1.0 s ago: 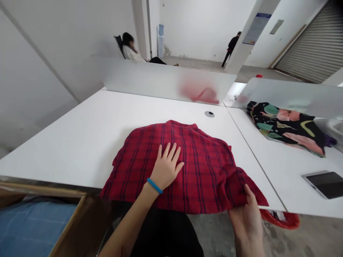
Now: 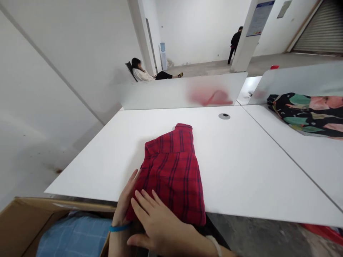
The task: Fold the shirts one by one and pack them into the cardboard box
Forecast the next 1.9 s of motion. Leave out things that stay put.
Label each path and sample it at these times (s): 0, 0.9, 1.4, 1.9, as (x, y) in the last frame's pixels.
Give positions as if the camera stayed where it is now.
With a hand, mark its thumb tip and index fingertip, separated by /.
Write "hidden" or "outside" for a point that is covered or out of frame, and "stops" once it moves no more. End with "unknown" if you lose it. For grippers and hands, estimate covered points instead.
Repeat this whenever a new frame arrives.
left hand: (135, 179)/(138, 169) (175, 163)/(171, 154) (161, 152)/(145, 147) (169, 161)/(166, 146)
right hand: (127, 247)/(131, 201) (181, 204)/(179, 181) (210, 193)/(208, 176) unknown

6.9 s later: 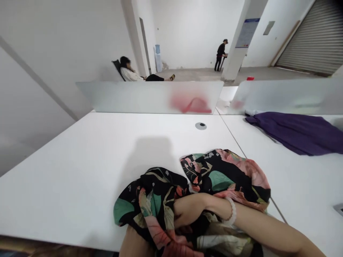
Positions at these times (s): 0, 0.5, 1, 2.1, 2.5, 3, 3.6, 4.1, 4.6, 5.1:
black floral shirt: (198, 189) (170, 213) (160, 147) (186, 165) (181, 185) (161, 181) (134, 175) (144, 172) (133, 195) (142, 200)
right hand: (172, 232)/(177, 240) (143, 193)/(159, 197) (230, 76)/(215, 90) (248, 138)/(248, 123) (178, 175)/(180, 165) unknown

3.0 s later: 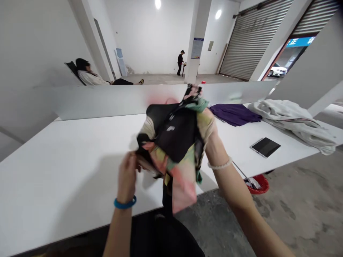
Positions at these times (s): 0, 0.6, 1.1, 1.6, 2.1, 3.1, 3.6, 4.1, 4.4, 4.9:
black floral shirt: (161, 153) (141, 151) (143, 156) (154, 146) (146, 176) (152, 185) (158, 178) (154, 167) (152, 167) (142, 165)

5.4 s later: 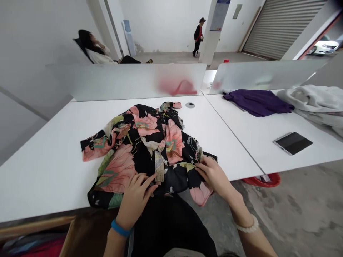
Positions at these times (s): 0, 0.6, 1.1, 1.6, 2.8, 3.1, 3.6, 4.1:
black floral shirt: (150, 156) (157, 157) (153, 156) (158, 154) (165, 162) (164, 162) (164, 157) (166, 146)
left hand: (155, 185)/(156, 175) (129, 203)/(129, 200) (129, 188)/(135, 181) (127, 171)/(131, 165) unknown
right hand: (196, 168)/(194, 165) (159, 233)/(160, 219) (203, 156)/(201, 156) (211, 157)/(210, 161) (231, 115)/(229, 114) (179, 111)/(176, 112) (169, 121)/(162, 121) (172, 95)/(171, 95)

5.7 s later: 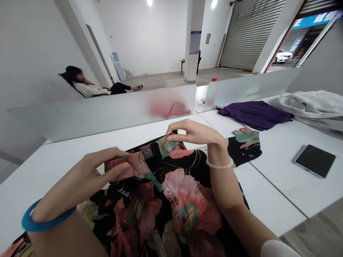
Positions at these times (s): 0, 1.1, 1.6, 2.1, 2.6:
black floral shirt: (166, 203) (168, 210) (156, 197) (155, 194) (159, 194)
right hand: (167, 140)/(170, 143) (151, 153)/(154, 142) (146, 134)/(147, 132) (148, 134)/(151, 133) (156, 131)/(155, 127)

